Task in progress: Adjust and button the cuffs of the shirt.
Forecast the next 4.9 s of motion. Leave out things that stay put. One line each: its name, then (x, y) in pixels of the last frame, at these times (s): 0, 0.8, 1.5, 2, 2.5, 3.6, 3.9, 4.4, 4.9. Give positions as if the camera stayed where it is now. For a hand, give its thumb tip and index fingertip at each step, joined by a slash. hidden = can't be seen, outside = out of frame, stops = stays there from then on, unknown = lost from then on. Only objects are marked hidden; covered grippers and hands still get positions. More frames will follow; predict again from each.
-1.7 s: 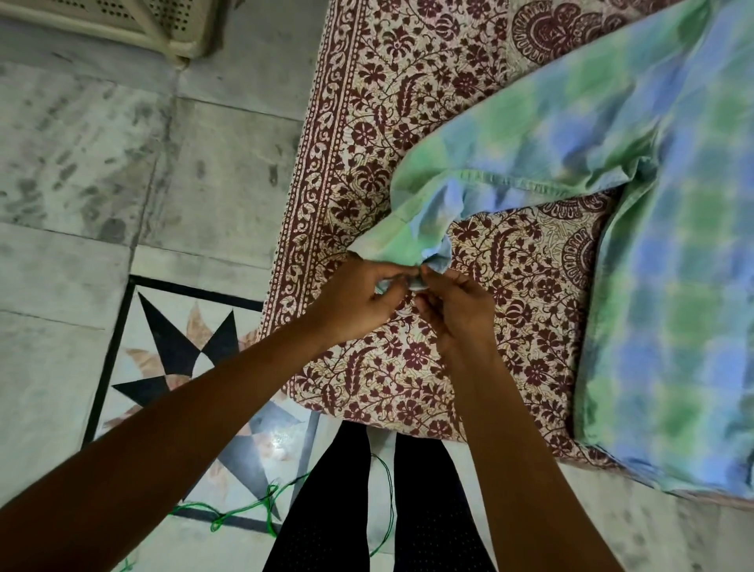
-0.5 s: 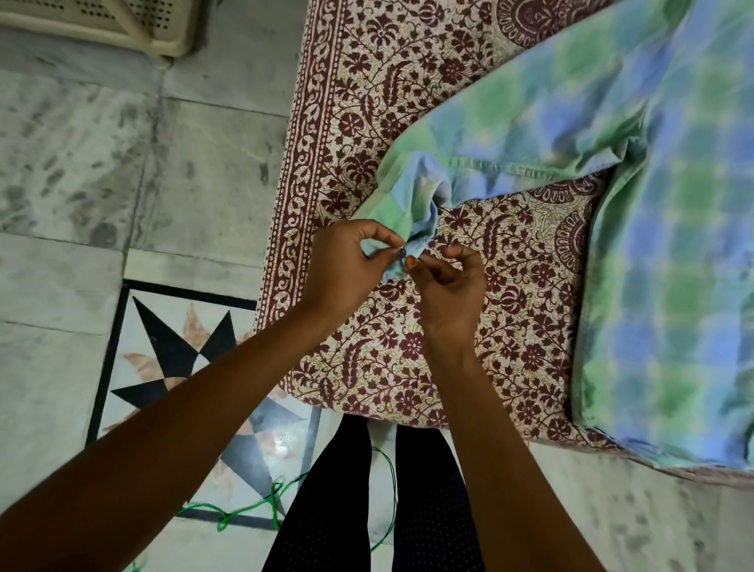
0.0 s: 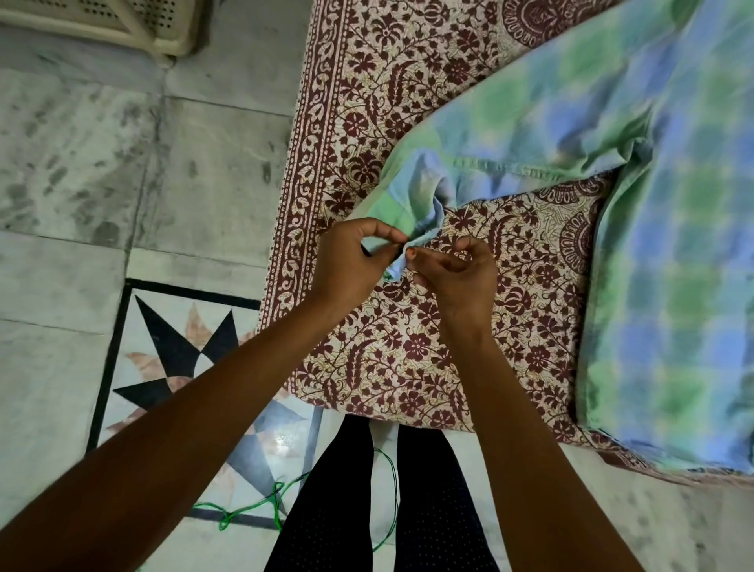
green and blue plaid shirt: (669, 212) (673, 215) (678, 212) (679, 214) (679, 215) (692, 213) (685, 209) (688, 196) (692, 185)
left hand: (397, 243)/(404, 238) (401, 231)/(385, 221) (403, 261)/(400, 244) (404, 264)/(404, 244) (402, 262)/(413, 247) (408, 243)/(393, 234) (402, 274)/(401, 234) (369, 282)/(374, 250) (310, 251)/(284, 214)
right hand: (409, 251)/(450, 241) (404, 249)/(441, 243) (406, 253)/(436, 247) (409, 257)/(440, 245) (410, 248)/(426, 226) (416, 258)/(429, 252) (404, 257)/(401, 263) (467, 168)/(422, 204) (512, 200)/(511, 207)

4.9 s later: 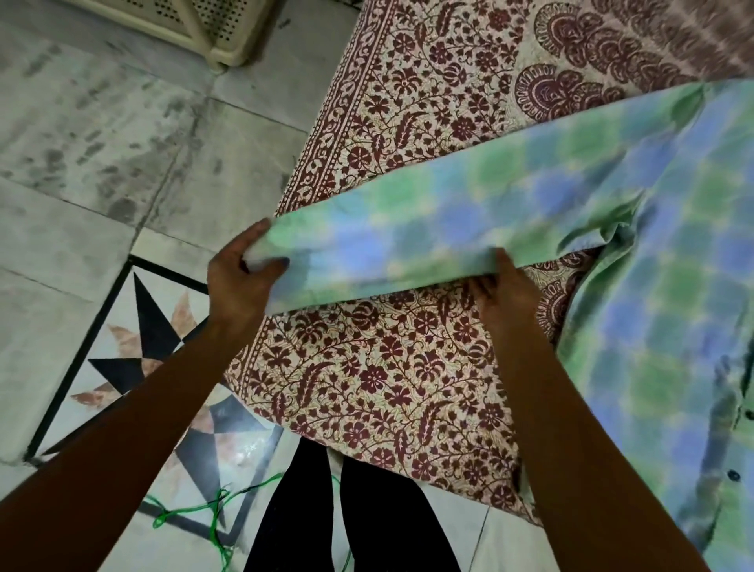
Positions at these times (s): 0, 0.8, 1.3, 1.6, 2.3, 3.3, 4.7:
green and blue plaid shirt: (672, 277) (690, 292) (713, 311) (746, 334) (746, 334) (701, 298) outside
left hand: (288, 265)/(271, 227) (366, 265)/(318, 204) (448, 243)/(409, 188) (652, 237)/(632, 195) outside outside outside
right hand: (490, 256)/(489, 262) (481, 246)/(529, 204) (527, 234)/(567, 203) (636, 250)/(667, 210) outside unknown

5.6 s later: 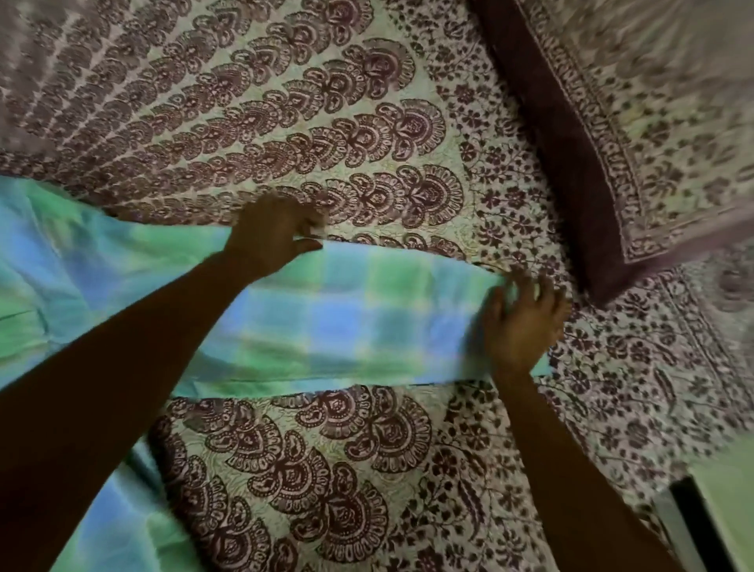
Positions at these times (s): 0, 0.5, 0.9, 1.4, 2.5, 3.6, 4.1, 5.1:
green and blue plaid shirt: (118, 295) (189, 270) (229, 313) (191, 319) (166, 316) (174, 316) (174, 315) (180, 314)
left hand: (317, 246)/(315, 224) (367, 260)/(374, 230) (513, 287)/(483, 294) (426, 317)/(421, 311) (417, 354)/(432, 330) (460, 317)/(440, 336) (470, 324)/(439, 331) (461, 341)/(462, 335)
right hand: (498, 288)/(512, 276) (522, 300)/(541, 298) (519, 344)/(517, 340) (483, 369)/(487, 363) (454, 365)/(458, 355) (454, 352)/(458, 344) (464, 359)/(461, 353) (466, 357)/(469, 349)

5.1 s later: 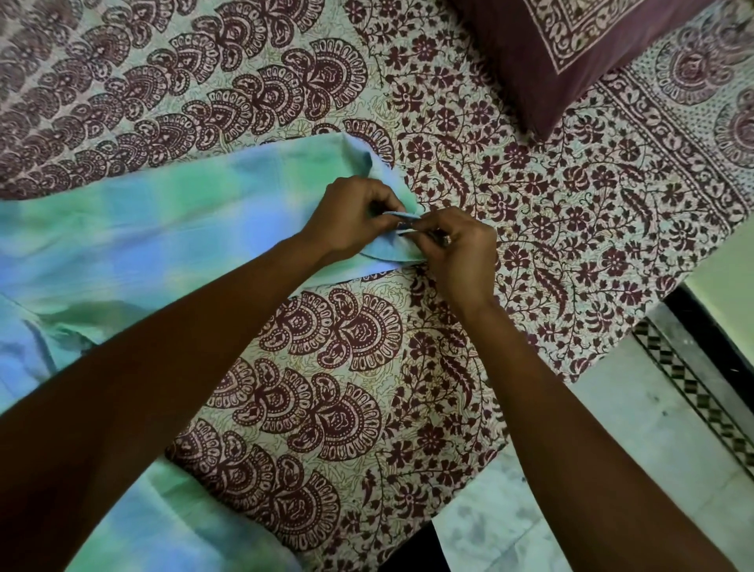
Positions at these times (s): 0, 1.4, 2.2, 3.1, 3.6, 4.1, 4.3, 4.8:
green and blue plaid shirt: (118, 283) (123, 282) (120, 285) (115, 283) (113, 281) (106, 295) (85, 300) (85, 282)
left hand: (403, 217)/(404, 212) (394, 201)/(384, 215) (386, 211)/(394, 202) (384, 207)/(396, 207) (355, 169)/(371, 169) (298, 227)/(260, 190) (309, 238)/(269, 194) (279, 157)/(268, 150)
right hand: (414, 233)/(414, 224) (399, 211)/(402, 203) (398, 220)/(395, 217) (407, 226)/(410, 219) (375, 249)/(395, 203) (338, 225)/(351, 173) (371, 225)/(394, 170) (462, 142)/(478, 153)

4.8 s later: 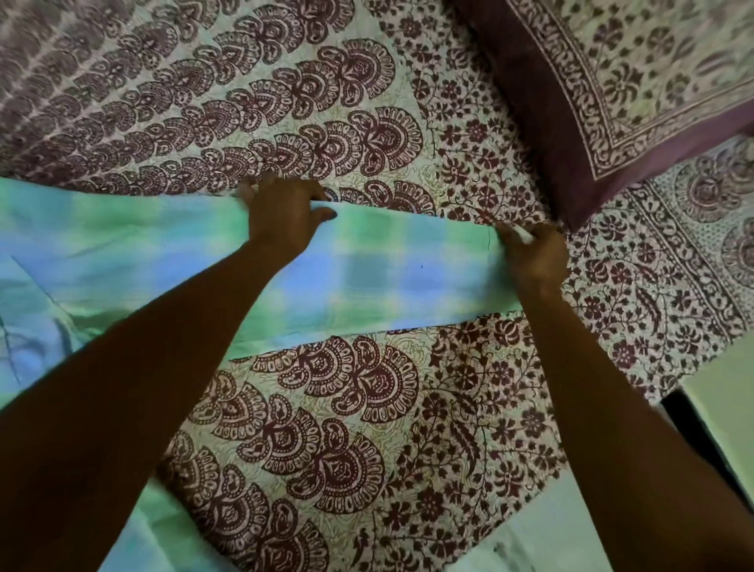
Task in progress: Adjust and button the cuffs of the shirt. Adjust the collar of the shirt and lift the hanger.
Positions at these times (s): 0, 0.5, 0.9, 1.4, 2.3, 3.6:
green and blue plaid shirt: (118, 289) (105, 305) (27, 356) outside outside outside
left hand: (329, 205)/(319, 196) (315, 254)/(288, 214) (195, 275)/(137, 256) (125, 425)/(75, 392) outside outside
right hand: (499, 221)/(510, 231) (398, 279)/(425, 226) (324, 300)/(344, 241) (177, 380)/(139, 339) outside outside

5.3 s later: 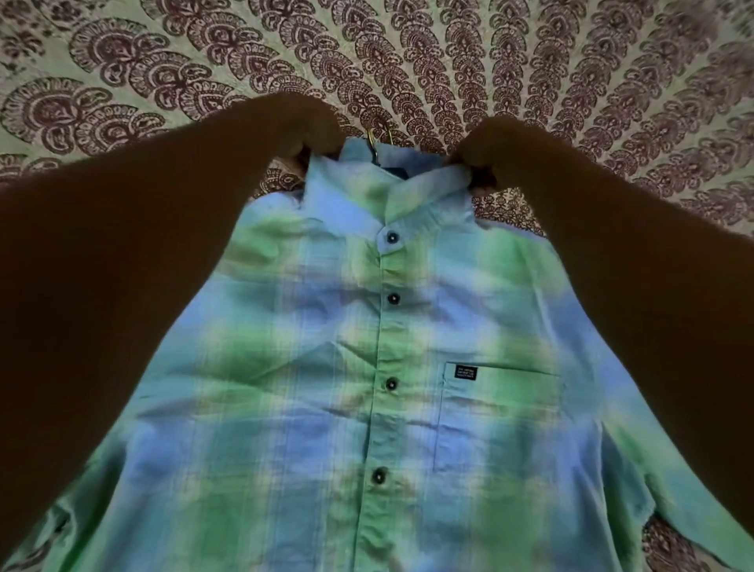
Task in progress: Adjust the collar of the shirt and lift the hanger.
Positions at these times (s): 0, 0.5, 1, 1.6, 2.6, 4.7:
green and blue plaid shirt: (383, 383) (385, 382) (381, 386) (374, 394) stops
right hand: (449, 168)/(458, 183) (444, 157)/(434, 163) (466, 218)/(452, 216) (486, 225)/(447, 203) (464, 214)/(462, 222) unknown

